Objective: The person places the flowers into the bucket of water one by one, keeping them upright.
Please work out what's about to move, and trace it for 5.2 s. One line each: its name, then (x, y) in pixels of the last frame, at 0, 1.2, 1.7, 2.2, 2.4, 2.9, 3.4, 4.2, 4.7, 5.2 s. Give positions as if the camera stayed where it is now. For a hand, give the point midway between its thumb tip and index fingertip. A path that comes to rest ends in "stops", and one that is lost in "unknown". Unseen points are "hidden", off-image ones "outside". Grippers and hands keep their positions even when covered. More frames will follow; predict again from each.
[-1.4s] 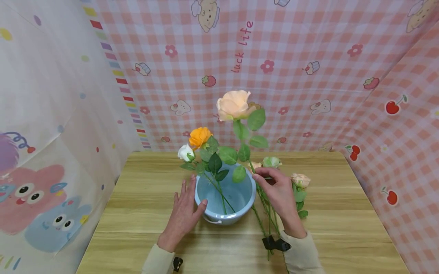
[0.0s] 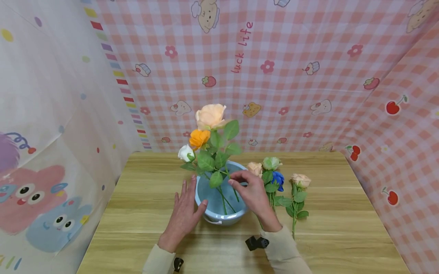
pale peach rose: (211, 116) (194, 134) (193, 136) (196, 137) stops
right hand: (228, 178) (221, 185) (219, 186) (219, 188) (218, 188) (218, 187) (222, 176) (246, 174) (266, 181) (273, 188)

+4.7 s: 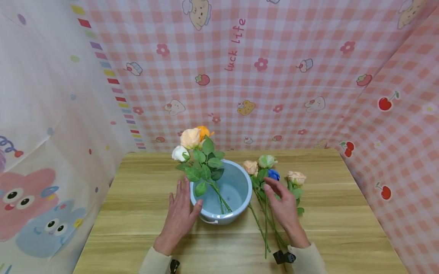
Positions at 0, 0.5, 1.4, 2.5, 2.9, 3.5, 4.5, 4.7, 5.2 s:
light green rose: (267, 161) (267, 161) (267, 161) (267, 161) (265, 162) (264, 162) (274, 149) (277, 146) (284, 136)
right hand: (262, 180) (269, 187) (267, 198) (264, 200) (263, 200) (261, 202) (270, 195) (272, 192) (276, 185)

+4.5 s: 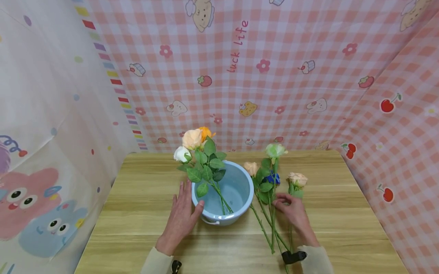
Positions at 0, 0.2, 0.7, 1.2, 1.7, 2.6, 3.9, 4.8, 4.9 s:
light green rose: (276, 150) (279, 147) (285, 137) (287, 125) (289, 112) (285, 90) (253, 87) (236, 111) (234, 113)
right hand: (271, 196) (274, 194) (278, 187) (277, 179) (275, 171) (268, 157) (245, 154) (233, 165) (232, 166)

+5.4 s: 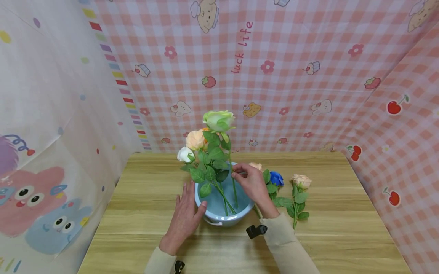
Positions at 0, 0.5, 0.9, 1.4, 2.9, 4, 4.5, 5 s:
light green rose: (219, 120) (209, 124) (204, 129) (202, 132) stops
right hand: (230, 170) (226, 172) (224, 175) (223, 175) (259, 181) (265, 201) stops

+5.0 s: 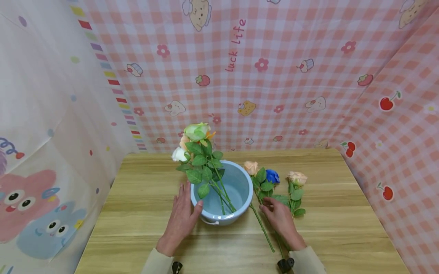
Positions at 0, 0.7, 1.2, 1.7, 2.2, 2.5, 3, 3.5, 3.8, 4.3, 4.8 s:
peach rose: (251, 167) (251, 168) (252, 167) (256, 159) (261, 150) (264, 145) (268, 136) (271, 128) (270, 124) (266, 115) (259, 106)
right hand: (258, 199) (260, 202) (262, 201) (264, 196) (267, 191) (268, 188) (269, 184) (269, 178) (267, 175) (262, 169) (254, 164)

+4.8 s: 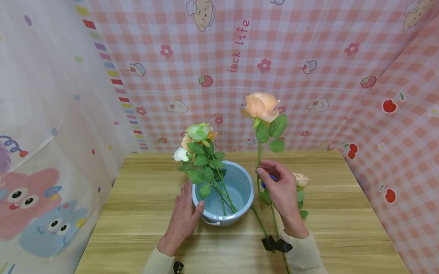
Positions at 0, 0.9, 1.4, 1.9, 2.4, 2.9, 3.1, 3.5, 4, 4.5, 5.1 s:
peach rose: (261, 107) (243, 90) (236, 104) (230, 120) (228, 125) (219, 128) (218, 130) (218, 131) (218, 134) (222, 135) (222, 135)
right hand: (256, 165) (239, 154) (234, 160) (230, 169) (228, 172) (222, 173) (221, 174) (221, 175) (219, 176) (221, 173) (234, 171)

